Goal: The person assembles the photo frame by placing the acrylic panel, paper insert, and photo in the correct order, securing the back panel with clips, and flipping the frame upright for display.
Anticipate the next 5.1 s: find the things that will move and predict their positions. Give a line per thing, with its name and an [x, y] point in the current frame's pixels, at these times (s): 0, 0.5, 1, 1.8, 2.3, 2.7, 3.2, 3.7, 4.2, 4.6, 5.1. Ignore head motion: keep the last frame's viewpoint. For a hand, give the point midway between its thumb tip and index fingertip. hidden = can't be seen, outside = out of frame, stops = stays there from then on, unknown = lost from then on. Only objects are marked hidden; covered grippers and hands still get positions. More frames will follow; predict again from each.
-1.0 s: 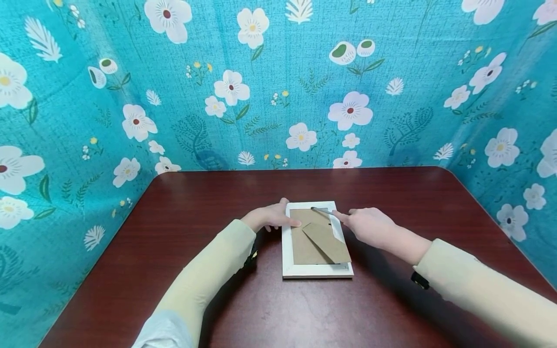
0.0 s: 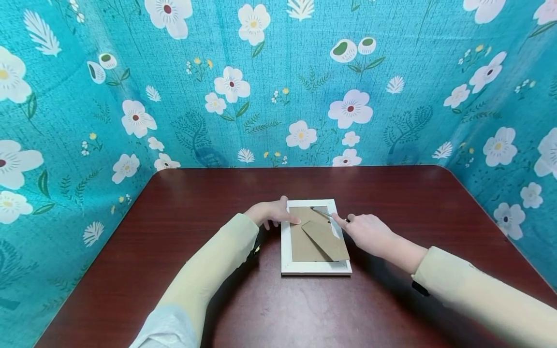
black and yellow screwdriver: [351, 226] [351, 229] [357, 220] [360, 222] [350, 225] [344, 229] [340, 228] [339, 228] [339, 229] [342, 233] [344, 236]
right hand: [349, 223] [350, 225] [348, 218] [349, 219] [335, 227] [328, 233] [330, 229] [327, 234] [327, 234] [331, 236] [331, 238]

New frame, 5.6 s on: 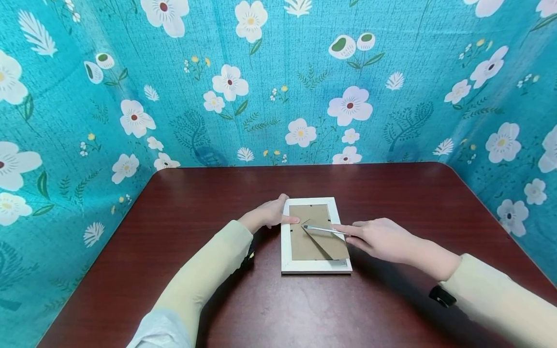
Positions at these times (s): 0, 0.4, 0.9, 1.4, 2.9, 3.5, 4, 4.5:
black and yellow screwdriver: [361, 236] [372, 245] [375, 253] [373, 254] [366, 245] [365, 243] [378, 224] [400, 223]
right hand: [345, 235] [357, 246] [360, 256] [362, 259] [358, 253] [355, 251] [371, 226] [401, 226]

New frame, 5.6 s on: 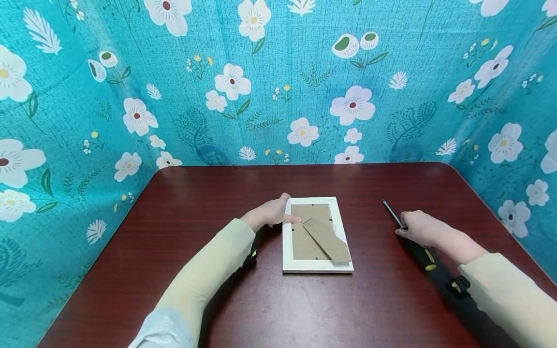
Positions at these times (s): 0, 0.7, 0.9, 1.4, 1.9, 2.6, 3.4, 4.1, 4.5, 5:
black and yellow screwdriver: [406, 231] [407, 232] [408, 232] [394, 235] stops
left hand: [300, 209] [301, 208] [300, 209] [300, 208] [295, 206] [287, 229] [294, 234] [294, 227] [298, 230] [302, 231]
right hand: [406, 234] [405, 235] [407, 234] [393, 220] [374, 215] [346, 213] [339, 217] [341, 220] [342, 217] [337, 218]

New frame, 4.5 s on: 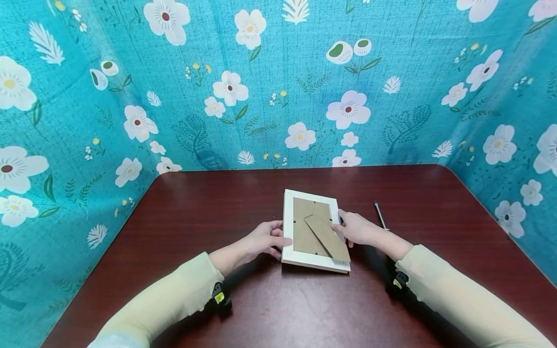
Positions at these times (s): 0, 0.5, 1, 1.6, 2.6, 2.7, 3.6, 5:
white wooden photo frame: [314, 230] [313, 229] [310, 226] [299, 218] [304, 213] [304, 213] [310, 216] [307, 223]
left hand: [295, 232] [300, 233] [303, 223] [306, 220] [314, 225] [314, 226] [285, 207] [285, 218]
right hand: [339, 219] [334, 220] [331, 201] [321, 165] [318, 172] [318, 172] [342, 177] [333, 203]

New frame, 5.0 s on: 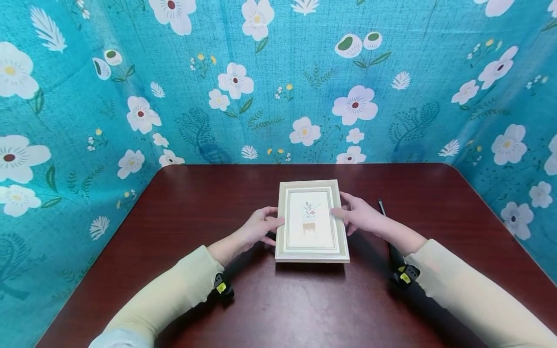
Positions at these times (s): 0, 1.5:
white wooden photo frame: [311, 220] [315, 234]
right hand: [338, 201] [342, 222]

